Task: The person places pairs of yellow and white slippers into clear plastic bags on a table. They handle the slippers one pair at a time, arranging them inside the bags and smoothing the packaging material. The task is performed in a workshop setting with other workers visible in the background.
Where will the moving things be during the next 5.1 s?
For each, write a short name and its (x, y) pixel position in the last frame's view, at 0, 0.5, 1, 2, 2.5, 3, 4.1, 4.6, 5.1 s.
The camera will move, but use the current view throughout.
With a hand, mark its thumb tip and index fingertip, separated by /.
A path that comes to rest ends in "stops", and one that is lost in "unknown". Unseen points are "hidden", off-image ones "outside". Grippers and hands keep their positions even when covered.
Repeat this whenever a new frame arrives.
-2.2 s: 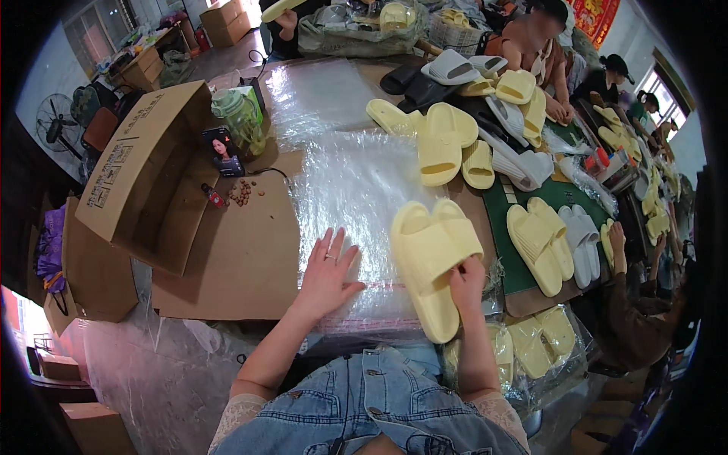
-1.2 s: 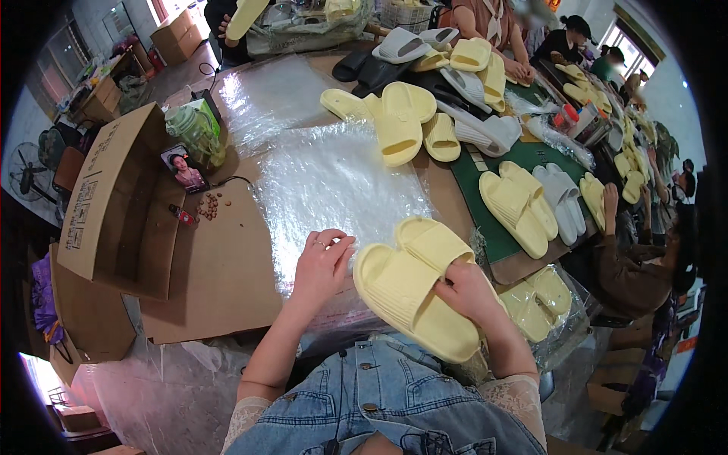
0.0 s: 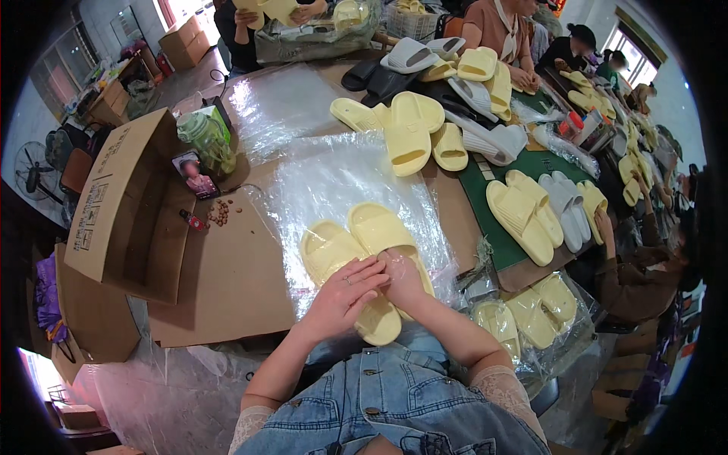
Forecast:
pair of yellow slippers: (364, 264) (364, 255) (364, 226) (358, 218) stops
clear plastic bag: (358, 227) (355, 226) (360, 226) (359, 228) (357, 229) (359, 221) (363, 216) (361, 213) (357, 213)
left hand: (373, 294)/(387, 276) (372, 288)/(387, 271) (373, 308)/(392, 301) (292, 328)/(304, 301) (302, 319)/(309, 317) (293, 280)/(298, 291) (342, 285)/(337, 259) (345, 294)/(333, 261) (250, 242)/(246, 233)
right hand: (375, 276)/(378, 265) (373, 261)/(374, 257) (365, 227)/(374, 228) (448, 284)/(441, 271) (437, 278)/(435, 276) (430, 239)/(434, 244) (367, 270)/(375, 240) (373, 273)/(381, 242) (378, 271)/(382, 238)

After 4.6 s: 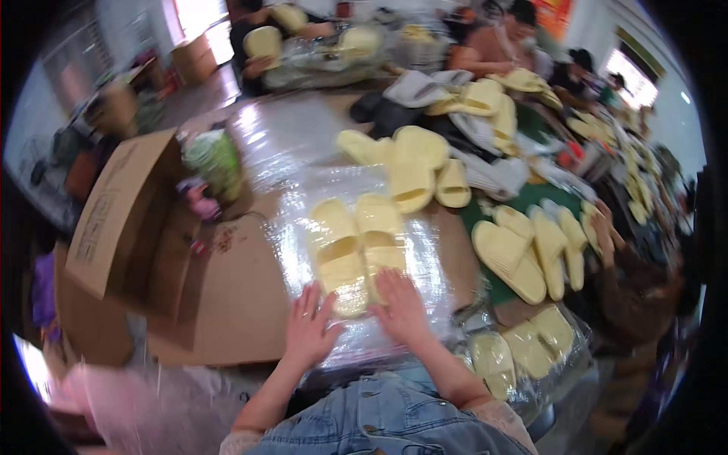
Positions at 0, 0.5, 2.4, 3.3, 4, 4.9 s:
left hand: (342, 327)/(332, 294) (250, 272)/(246, 263) outside (350, 287)/(339, 269) (342, 292)/(339, 280) (344, 292)/(341, 279)

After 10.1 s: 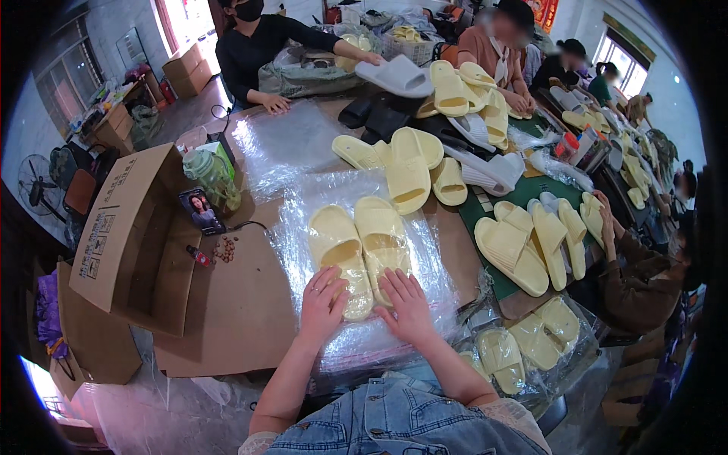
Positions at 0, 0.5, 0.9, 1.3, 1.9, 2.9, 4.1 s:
right hand: (377, 309)/(383, 279) (367, 308)/(375, 277) (366, 308)/(373, 278) (366, 308)/(374, 278) (366, 309)/(373, 277) (367, 308)/(375, 279) (350, 259)/(371, 245)

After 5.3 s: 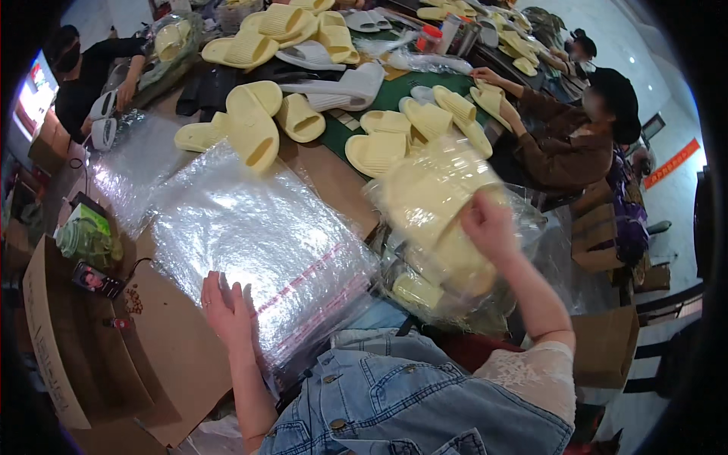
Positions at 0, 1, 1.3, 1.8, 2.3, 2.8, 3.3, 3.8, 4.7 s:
pair of yellow slippers: (444, 210) (460, 244) stops
clear plastic bag: (446, 208) (460, 241) stops
left hand: (234, 287)/(216, 273) (242, 289)/(226, 276) (277, 351)/(313, 339) (290, 439)/(426, 408) (322, 427)/(440, 403) (329, 426)/(437, 409) (321, 412)/(417, 393) (155, 373)/(157, 367) (167, 319)/(154, 312)
right hand: (464, 213)/(472, 207) (432, 229)/(437, 225) (285, 262)/(278, 245) (264, 249)/(258, 236) stops

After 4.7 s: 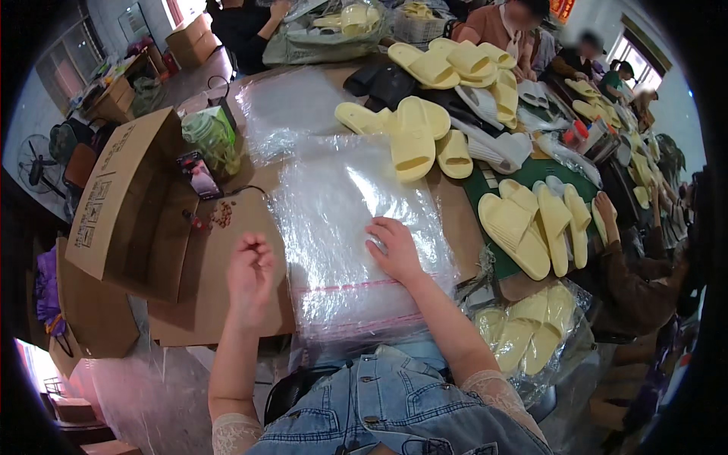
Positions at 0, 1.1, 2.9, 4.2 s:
pair of yellow slippers: (564, 226) (564, 226) (563, 227) (414, 252)
left hand: (254, 245)/(247, 232) (150, 232)/(145, 231) (349, 272)/(352, 270) (354, 295)/(352, 267)
right hand: (372, 244)/(374, 230) (378, 245)/(379, 231) (572, 232)/(585, 231) (407, 248)/(422, 253)

